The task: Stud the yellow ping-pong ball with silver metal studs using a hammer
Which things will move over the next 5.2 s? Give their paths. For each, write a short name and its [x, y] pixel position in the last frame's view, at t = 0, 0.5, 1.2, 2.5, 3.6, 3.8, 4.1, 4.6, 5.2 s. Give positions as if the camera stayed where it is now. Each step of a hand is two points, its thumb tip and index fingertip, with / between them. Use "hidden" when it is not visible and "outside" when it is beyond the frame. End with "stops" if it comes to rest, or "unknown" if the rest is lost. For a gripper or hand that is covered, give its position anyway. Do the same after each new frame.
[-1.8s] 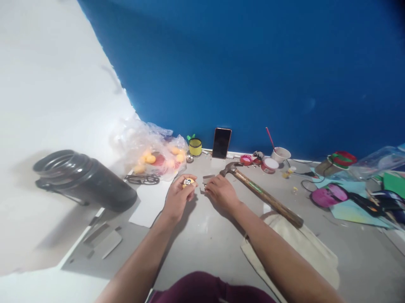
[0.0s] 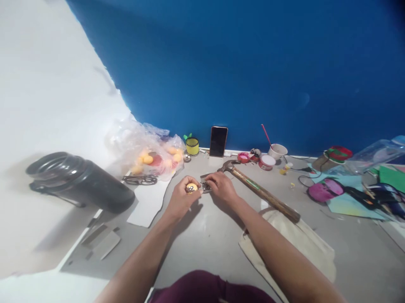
yellow studded ping-pong ball: [192, 188] [198, 185] [198, 180] [199, 188] stops
silver metal stud: hidden [207, 177] [207, 176] [203, 187] stops
left hand: [202, 191]/[198, 188] [207, 182]/[209, 182] [206, 181]/[207, 180] [204, 191]/[201, 188] stops
right hand: [208, 181]/[205, 183] [208, 179]/[206, 179] [208, 179]/[208, 179] [203, 188]/[205, 188] [203, 190]/[206, 190] [203, 189]/[207, 190] [203, 190]/[207, 191] [205, 186]/[208, 189] [204, 191]/[207, 192]

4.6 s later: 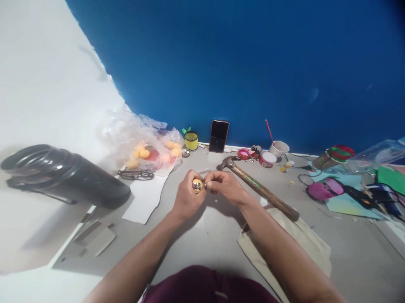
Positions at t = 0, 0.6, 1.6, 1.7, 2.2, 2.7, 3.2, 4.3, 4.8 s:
yellow studded ping-pong ball: [197, 185] [198, 187] [198, 186] [197, 186] [197, 186] [201, 187] [198, 188] [190, 174] [195, 178]
wooden-handled claw hammer: [256, 187] [256, 187] [256, 187] [256, 187] [256, 187] [256, 187] [257, 187] [246, 173] [257, 184]
left hand: [205, 188]/[200, 185] [205, 189]/[200, 187] [204, 189]/[200, 187] [204, 188]/[199, 187] [204, 188]/[198, 187] [212, 189]/[206, 185] [199, 175]/[203, 184] [197, 181]/[196, 171] [202, 187]/[201, 175]
right hand: [205, 185]/[208, 186] [203, 189]/[206, 190] [202, 188]/[205, 190] [201, 187]/[204, 189] [199, 187]/[204, 189] [217, 168]/[219, 171] [232, 171]/[236, 167] [226, 164]/[227, 162] [231, 165]/[233, 159]

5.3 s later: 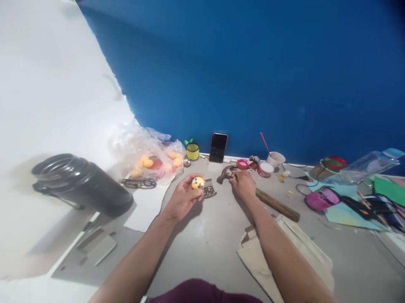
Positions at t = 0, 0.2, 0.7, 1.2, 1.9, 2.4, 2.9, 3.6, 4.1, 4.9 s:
yellow studded ping-pong ball: [198, 183] [194, 180] [195, 181] [196, 183] [196, 182] [197, 186] [196, 187] [196, 186] [196, 186] [194, 192]
left hand: [204, 190]/[201, 176] [201, 186]/[196, 176] [202, 188]/[197, 178] [203, 189]/[198, 178] [202, 189]/[198, 178] [203, 192]/[199, 182] [201, 193]/[198, 182] [201, 193]/[197, 182] [201, 193]/[197, 182] [201, 198]/[199, 191]
right hand: [232, 179]/[233, 177] [229, 176]/[228, 172] [208, 192]/[209, 193] [210, 190]/[208, 192] [204, 192]/[207, 193] [204, 191]/[207, 193] [204, 191]/[208, 193] [208, 187]/[205, 190] [207, 184]/[206, 187] [202, 193]/[202, 192]

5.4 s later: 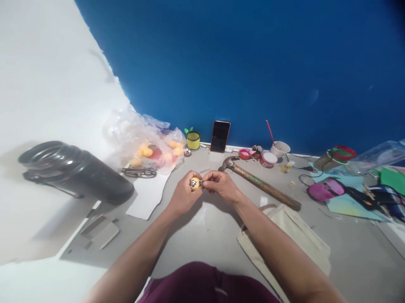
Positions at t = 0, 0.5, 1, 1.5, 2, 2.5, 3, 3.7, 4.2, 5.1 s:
yellow studded ping-pong ball: [195, 183] [195, 183] [197, 184] [197, 185] [198, 185] [197, 185] [195, 183] [188, 176] [189, 180] [194, 175]
wooden-handled claw hammer: [259, 183] [259, 183] [259, 183] [259, 183] [259, 183] [259, 183] [259, 183] [239, 169] [235, 175] [252, 185]
left hand: [203, 186]/[200, 183] [201, 187]/[199, 183] [200, 189]/[199, 185] [200, 189]/[200, 185] [200, 190]/[200, 187] [200, 191]/[199, 187] [208, 189]/[201, 182] [197, 181]/[195, 173] [201, 182]/[199, 177] [201, 183]/[199, 169]
right hand: [201, 184]/[204, 183] [200, 186]/[203, 185] [201, 187]/[203, 185] [201, 187]/[203, 187] [202, 189]/[203, 188] [201, 188]/[202, 187] [232, 171]/[237, 168] [222, 166]/[223, 163] [216, 171]/[215, 170] [219, 170]/[217, 169]

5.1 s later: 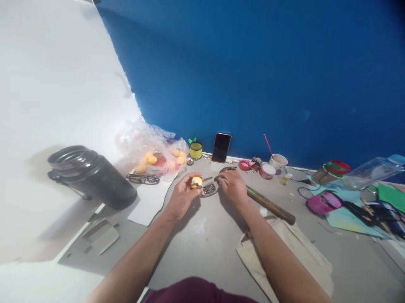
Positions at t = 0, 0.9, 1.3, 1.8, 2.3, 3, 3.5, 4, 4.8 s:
yellow studded ping-pong ball: [197, 182] [194, 183] [191, 188] [196, 187] [196, 188] [201, 186] [196, 188] stops
silver metal stud: hidden hidden hidden hidden hidden [212, 183] [202, 188] stops
left hand: [203, 190]/[201, 176] [201, 191]/[199, 179] [202, 186]/[200, 188] [204, 186]/[205, 188] [205, 185]/[205, 189] [208, 192]/[205, 182] [205, 191]/[203, 188] [202, 193]/[200, 189] [204, 194]/[202, 192]
right hand: [220, 179]/[218, 178] [212, 186]/[211, 188] [207, 185]/[205, 188] [212, 184]/[210, 187] [209, 186]/[204, 184] [211, 182]/[213, 184] [203, 189]/[203, 191] [201, 191]/[204, 193] [200, 194]/[203, 196]

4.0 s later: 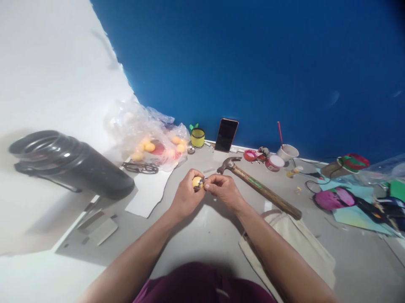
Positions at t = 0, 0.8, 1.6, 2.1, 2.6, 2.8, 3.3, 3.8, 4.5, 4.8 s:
yellow studded ping-pong ball: [197, 183] [199, 184] [197, 183] [197, 185] [197, 183] [195, 182] [190, 176] [191, 178] [197, 180] [201, 178]
wooden-handled claw hammer: [260, 188] [260, 188] [260, 188] [260, 188] [261, 188] [260, 187] [243, 174] [239, 179] [262, 186] [260, 186]
left hand: [205, 187]/[202, 182] [206, 188]/[204, 186] [205, 187]/[202, 184] [206, 188]/[203, 186] [209, 190]/[202, 178] [207, 187]/[201, 179] [198, 181]/[197, 177] [199, 185]/[200, 180] [204, 190]/[205, 179] [207, 187]/[205, 173]
right hand: [203, 186]/[206, 187] [202, 188]/[206, 190] [202, 185]/[204, 191] [202, 185]/[204, 192] [233, 173]/[239, 168] [236, 175]/[241, 173] [225, 171]/[224, 167] [223, 174]/[219, 171] [240, 168]/[240, 163] [235, 170]/[236, 165]

